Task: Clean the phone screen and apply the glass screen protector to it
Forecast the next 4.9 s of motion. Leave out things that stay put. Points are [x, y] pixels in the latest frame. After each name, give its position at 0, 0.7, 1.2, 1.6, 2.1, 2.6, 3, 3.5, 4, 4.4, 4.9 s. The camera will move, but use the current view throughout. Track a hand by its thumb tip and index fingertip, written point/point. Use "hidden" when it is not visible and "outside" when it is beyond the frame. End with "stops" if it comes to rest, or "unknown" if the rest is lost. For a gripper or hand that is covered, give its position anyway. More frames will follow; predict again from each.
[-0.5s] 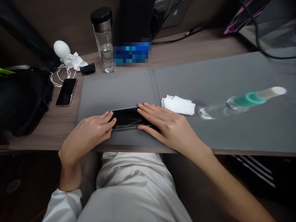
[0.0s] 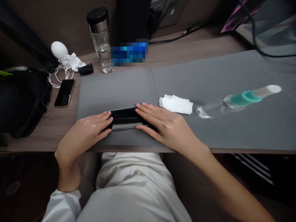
right hand: [139, 125]/[135, 111] [139, 124]/[133, 110] [139, 124]/[132, 110] [139, 125]/[133, 110] [139, 125]/[133, 111] [139, 124]/[135, 111] [139, 125]/[134, 111] [139, 125]/[134, 110] [139, 124]/[134, 107] [139, 124]/[136, 104] [140, 124]/[137, 104]

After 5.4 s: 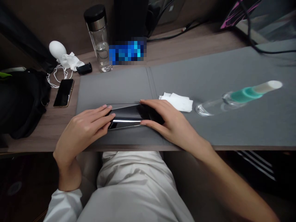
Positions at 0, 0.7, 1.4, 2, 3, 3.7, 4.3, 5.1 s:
left hand: [107, 123]/[117, 117] [115, 131]/[109, 103] [115, 131]/[109, 112] [113, 131]/[110, 112] [112, 131]/[110, 113] stops

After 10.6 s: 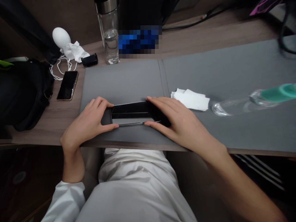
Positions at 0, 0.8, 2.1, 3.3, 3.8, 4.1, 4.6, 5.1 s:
right hand: [146, 123]/[145, 99] [146, 122]/[145, 98] [146, 122]/[144, 99] [145, 124]/[144, 99] [145, 123]/[143, 99] [144, 123]/[144, 100] [135, 135]/[130, 110] [113, 138]/[111, 120]

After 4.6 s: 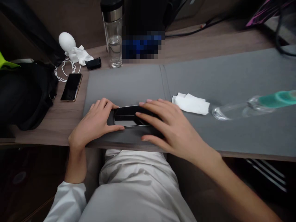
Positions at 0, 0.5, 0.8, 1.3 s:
right hand: [138, 136]/[133, 112] [116, 138]/[114, 121] [130, 131]/[126, 118] [165, 123]/[157, 112]

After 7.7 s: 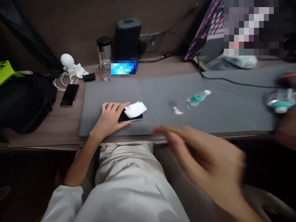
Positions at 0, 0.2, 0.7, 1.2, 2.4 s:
folded white tissue: [136, 110] [134, 108] [135, 110] [134, 110] [119, 117]
left hand: [132, 121]/[129, 103] [131, 120]/[130, 103] [131, 120]/[128, 102] [118, 123]/[118, 104] [112, 121]/[109, 112]
right hand: [159, 132]/[152, 120] [130, 121]/[128, 104] [133, 121]/[129, 107] [129, 122]/[127, 108] [109, 131]/[109, 117]

